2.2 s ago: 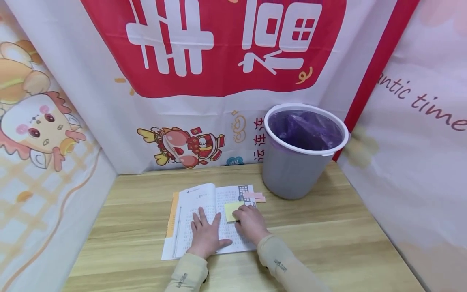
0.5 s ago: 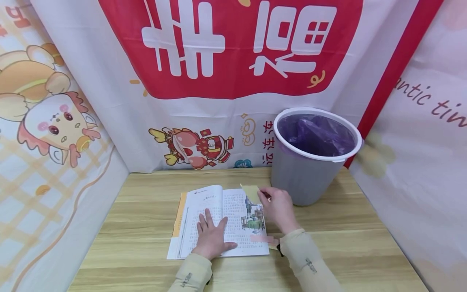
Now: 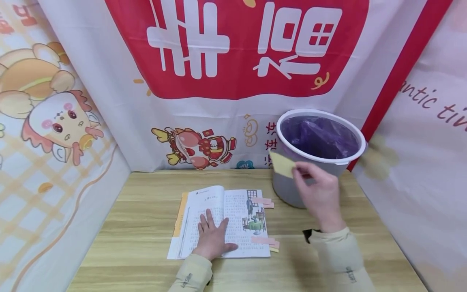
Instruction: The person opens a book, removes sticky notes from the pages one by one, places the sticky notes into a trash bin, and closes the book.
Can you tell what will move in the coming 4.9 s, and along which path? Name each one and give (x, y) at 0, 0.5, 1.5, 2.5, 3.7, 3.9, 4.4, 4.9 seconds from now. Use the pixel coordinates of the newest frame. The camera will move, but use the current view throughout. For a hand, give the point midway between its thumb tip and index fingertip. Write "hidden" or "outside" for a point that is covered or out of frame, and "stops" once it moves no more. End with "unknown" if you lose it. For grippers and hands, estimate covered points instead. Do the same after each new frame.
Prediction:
yellow square sticky note: (282, 165) (317, 132) hidden hidden hidden hidden hidden hidden
pink sticky strip: (263, 240) (263, 240) (263, 240) (263, 240) (260, 238) (260, 238) (261, 238) (285, 230)
right hand: (290, 167) (323, 135) (325, 148) (261, 234) (263, 243) (263, 243) (265, 241) (276, 224)

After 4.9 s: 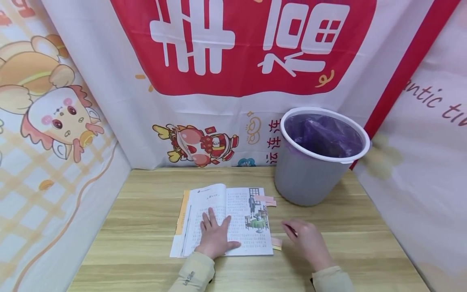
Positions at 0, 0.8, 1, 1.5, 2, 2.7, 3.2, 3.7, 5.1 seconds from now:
pink sticky strip: (289, 229) (328, 149) (325, 144) hidden hidden hidden hidden hidden hidden
right hand: (279, 223) (335, 155) (334, 146) (327, 143) (318, 140) (278, 190) (269, 201) (263, 201) (260, 195)

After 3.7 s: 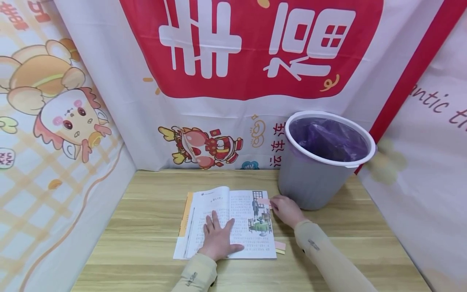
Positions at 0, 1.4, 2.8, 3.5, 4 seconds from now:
pink sticky strip: (266, 201) (265, 198) (324, 144) (322, 150) hidden
right hand: (267, 203) (264, 197) (330, 146) (329, 141) (332, 146)

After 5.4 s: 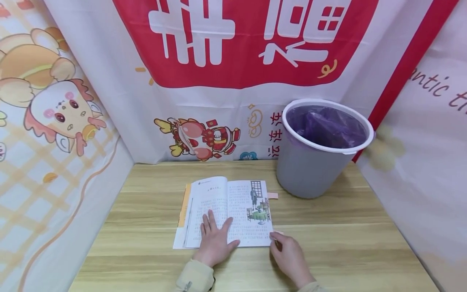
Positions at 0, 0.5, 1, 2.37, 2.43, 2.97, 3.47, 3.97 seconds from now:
left hand: (232, 228) (232, 228) (232, 228) (203, 220) (201, 220) (186, 221) (184, 201) (226, 218)
right hand: (266, 237) (262, 240) (264, 238) (235, 217) (231, 218) (212, 233) (210, 237) (222, 242)

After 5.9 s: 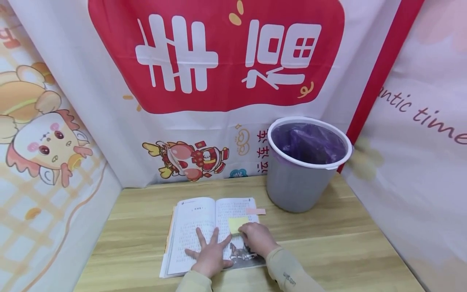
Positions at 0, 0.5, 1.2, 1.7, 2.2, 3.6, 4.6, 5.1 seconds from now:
yellow square sticky note: (238, 225) (235, 221) (249, 206) (282, 169) (307, 143) hidden hidden hidden
right hand: (237, 232) (239, 220) (253, 203) (290, 171) (314, 145) (277, 213) (264, 247) (260, 248)

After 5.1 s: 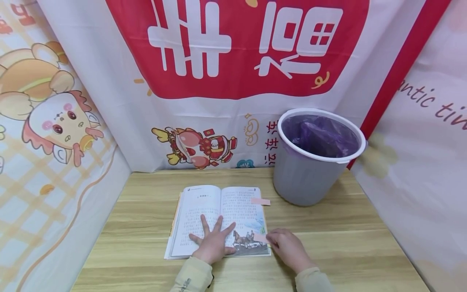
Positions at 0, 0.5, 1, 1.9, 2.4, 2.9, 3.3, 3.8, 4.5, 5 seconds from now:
pink sticky strip: (261, 238) (261, 237) (265, 227) (324, 141) (319, 136) hidden hidden hidden hidden hidden
right hand: (265, 240) (265, 236) (268, 226) (330, 146) (324, 138) (317, 142) (286, 171) (264, 198) (255, 204) (254, 201)

